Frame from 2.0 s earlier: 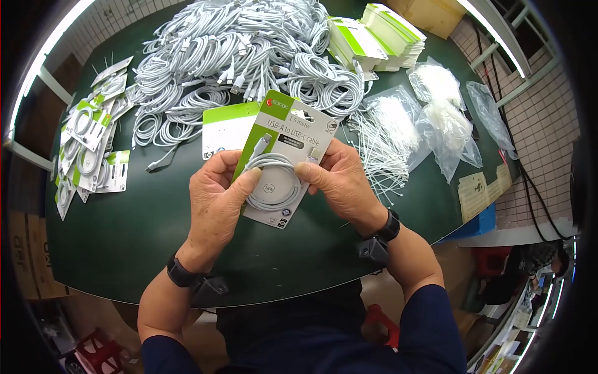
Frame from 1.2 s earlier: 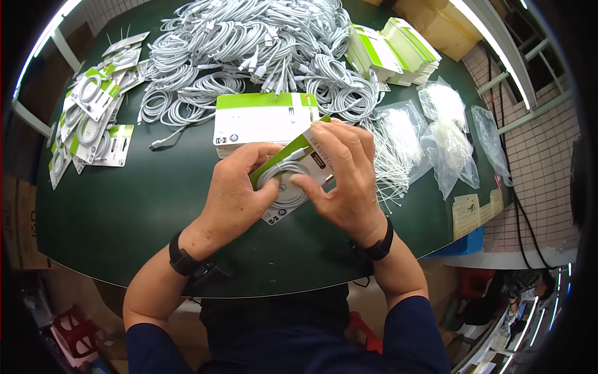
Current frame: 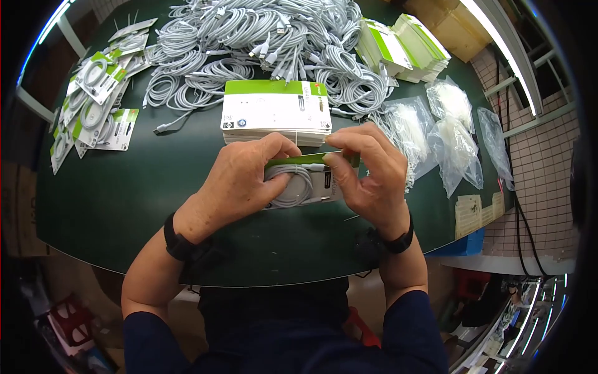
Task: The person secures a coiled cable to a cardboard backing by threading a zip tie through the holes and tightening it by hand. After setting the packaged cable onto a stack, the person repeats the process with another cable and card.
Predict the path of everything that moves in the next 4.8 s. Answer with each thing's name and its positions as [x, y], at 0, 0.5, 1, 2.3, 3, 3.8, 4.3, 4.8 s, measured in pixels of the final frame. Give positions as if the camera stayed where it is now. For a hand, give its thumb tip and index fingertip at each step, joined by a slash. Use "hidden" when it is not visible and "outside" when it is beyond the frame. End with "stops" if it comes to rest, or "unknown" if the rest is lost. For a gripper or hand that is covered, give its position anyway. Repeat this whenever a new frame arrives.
green and white card with coiled cable attached: [306, 180] [298, 138] [291, 138] [278, 131] [270, 120] [284, 132] [286, 134] [282, 138]
white zip tie: hidden hidden hidden hidden [363, 125] [350, 144] [354, 153] [368, 187]
left hand: [285, 174]/[292, 155] [277, 139]/[264, 94] [272, 144]/[274, 129] [255, 123]/[259, 108] [252, 137]/[258, 111] [289, 159]/[276, 136] [293, 163]/[280, 147] [294, 170]/[276, 159]
right hand: [326, 162]/[333, 136] [318, 155]/[328, 136] [311, 155]/[323, 141] [354, 131]/[361, 132] [371, 136]/[371, 128] [354, 146]/[349, 137] [356, 142]/[351, 135] [363, 197]/[365, 189]

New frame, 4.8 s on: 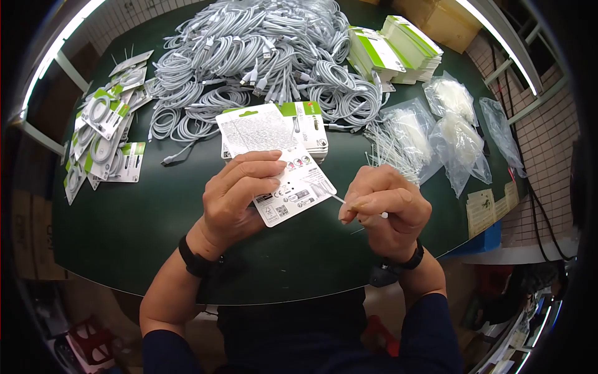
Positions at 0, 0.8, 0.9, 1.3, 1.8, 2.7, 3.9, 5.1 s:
green and white card with coiled cable attached: [276, 164] [274, 163] [275, 163] [279, 176] [286, 202] [290, 205] [290, 189] [294, 203]
white zip tie: [355, 205] [332, 208] [330, 208] [318, 207] [325, 211] [294, 220] [302, 226] [309, 181]
left hand: [291, 192]/[271, 184] [288, 192]/[272, 187] [289, 193]/[273, 188] [298, 207]/[284, 201] [304, 225]/[304, 218] [271, 172]/[276, 166] [280, 183]/[276, 152] [293, 187]/[290, 167]
right hand: [351, 215]/[352, 207] [336, 216]/[336, 211] [333, 216]/[332, 209] [324, 216]/[322, 212] [330, 230]/[327, 217] [308, 211]/[295, 205] [299, 229]/[300, 228] [314, 183]/[307, 175]

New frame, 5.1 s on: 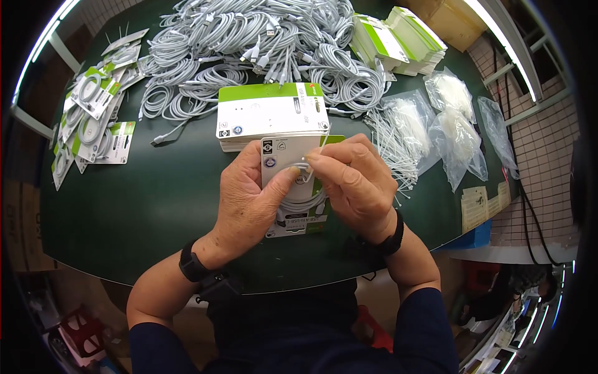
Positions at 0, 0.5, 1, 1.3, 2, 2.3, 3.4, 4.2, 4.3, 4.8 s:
green and white card with coiled cable attached: [294, 187] [296, 183] [297, 183] [297, 184] [300, 187] [301, 190] [321, 206] [311, 207] [304, 206] [282, 177]
white zip tie: [313, 164] [307, 178] [307, 179] [308, 180] [305, 180] [306, 181] [320, 200] [313, 167] [316, 161] hidden
left hand: [295, 170]/[291, 148] [292, 171]/[289, 145] [292, 172]/[289, 144] [294, 171]/[291, 146] [298, 175]/[293, 152] [299, 178]/[294, 153] [313, 202]/[310, 173] [313, 204]/[302, 173] [308, 200]/[296, 171] [278, 148]/[266, 120]
right hand: [317, 167]/[313, 157] [318, 186]/[310, 184] [318, 183]/[310, 181] [318, 177]/[313, 173] [313, 178]/[309, 174] [315, 179]/[309, 174] [326, 172]/[319, 178] [315, 154]/[330, 153] [320, 150]/[333, 149] [307, 168]/[292, 154]

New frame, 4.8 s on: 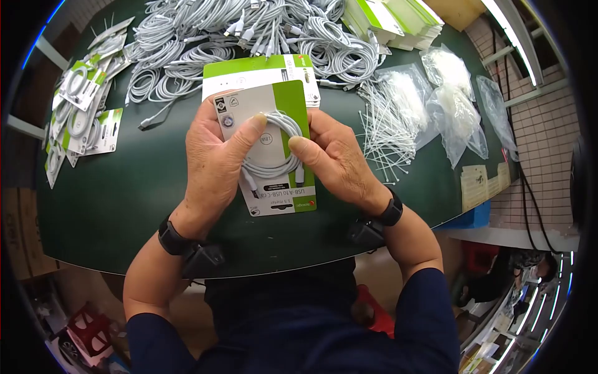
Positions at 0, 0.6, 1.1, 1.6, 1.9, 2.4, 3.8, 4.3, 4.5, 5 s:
green and white card with coiled cable attached: [269, 150] [285, 132] [288, 130] [283, 136] [285, 137] [296, 115] [178, 107] [78, 119] stops
coiled white USB cable: [170, 91] [170, 91] [170, 91] [170, 91] [170, 91] [170, 91] [170, 91] [170, 91] [170, 91] [164, 80]
left hand: [262, 118]/[250, 91] [289, 163]/[295, 142] [293, 157]/[300, 144] [262, 119]/[254, 102] [261, 119]/[257, 102] [273, 132]/[271, 113] [153, 118]/[157, 108] [78, 100]/[84, 97] [111, 100]/[115, 96] [168, 97]/[168, 90]
right hand: [295, 139]/[280, 126] [306, 125]/[304, 121] [305, 131]/[305, 120] [299, 138]/[297, 115] [299, 138]/[297, 114] [324, 121]/[318, 93] [316, 136]/[319, 130] [303, 147]/[303, 141] stops

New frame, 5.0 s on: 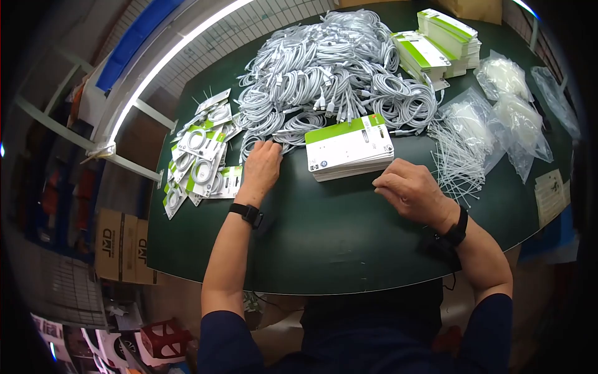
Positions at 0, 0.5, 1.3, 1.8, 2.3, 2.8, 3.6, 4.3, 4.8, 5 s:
coiled white USB cable: [274, 145] [258, 148] [378, 147] [375, 171] [374, 184] [365, 180] [374, 202] [374, 166] [378, 175] [375, 170]
left hand: [280, 158]/[278, 152] [250, 134]/[255, 133] [372, 169]/[361, 140] [345, 156]/[370, 156] [332, 160]/[360, 150] [341, 162]/[351, 147] [373, 190]/[379, 181] [404, 210]/[397, 158] [390, 200]/[397, 184] [380, 197]/[388, 184]
right hand: [381, 191]/[380, 185] [379, 195]/[379, 187] [369, 209]/[355, 197] [396, 163]/[377, 174] [391, 160]/[369, 174] [383, 163]/[367, 177] [377, 205]/[384, 212] [387, 171]/[379, 182] [395, 170]/[381, 153] [396, 183]/[388, 149]

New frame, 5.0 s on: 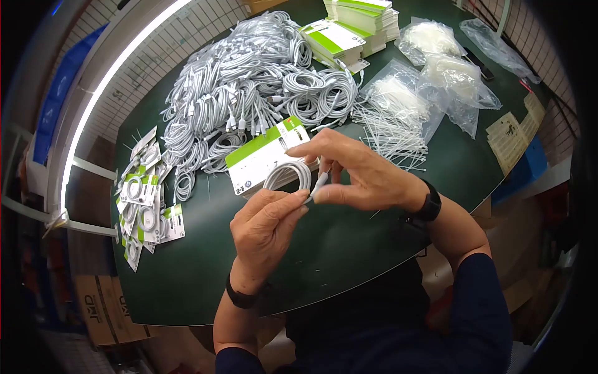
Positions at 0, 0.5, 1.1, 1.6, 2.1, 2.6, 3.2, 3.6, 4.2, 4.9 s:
coiled white USB cable: [289, 182] [294, 199] [301, 191] [303, 172] [304, 151] [315, 141] [292, 169] [285, 172] [282, 212] [284, 183]
green and white backing card: [265, 154] [265, 154] [265, 154] [265, 154] [265, 154] [278, 153] [309, 206] [294, 195] [287, 223] [286, 189]
left hand: [303, 208]/[304, 194] [301, 228]/[323, 214] [302, 223]/[314, 212] [300, 200]/[305, 193] [277, 186]/[266, 161] [277, 189]/[262, 143] [282, 218]/[284, 208] [296, 208]/[289, 199] [284, 231]/[298, 222] [292, 207]/[297, 186]
right hand: [312, 191]/[296, 156] [321, 213]/[316, 206] [323, 215]/[312, 203] [317, 195]/[310, 181] [324, 171]/[316, 160] [327, 156]/[321, 140] [314, 184]/[303, 174] [304, 189]/[292, 182] [302, 222]/[289, 227] [305, 207]/[292, 200]

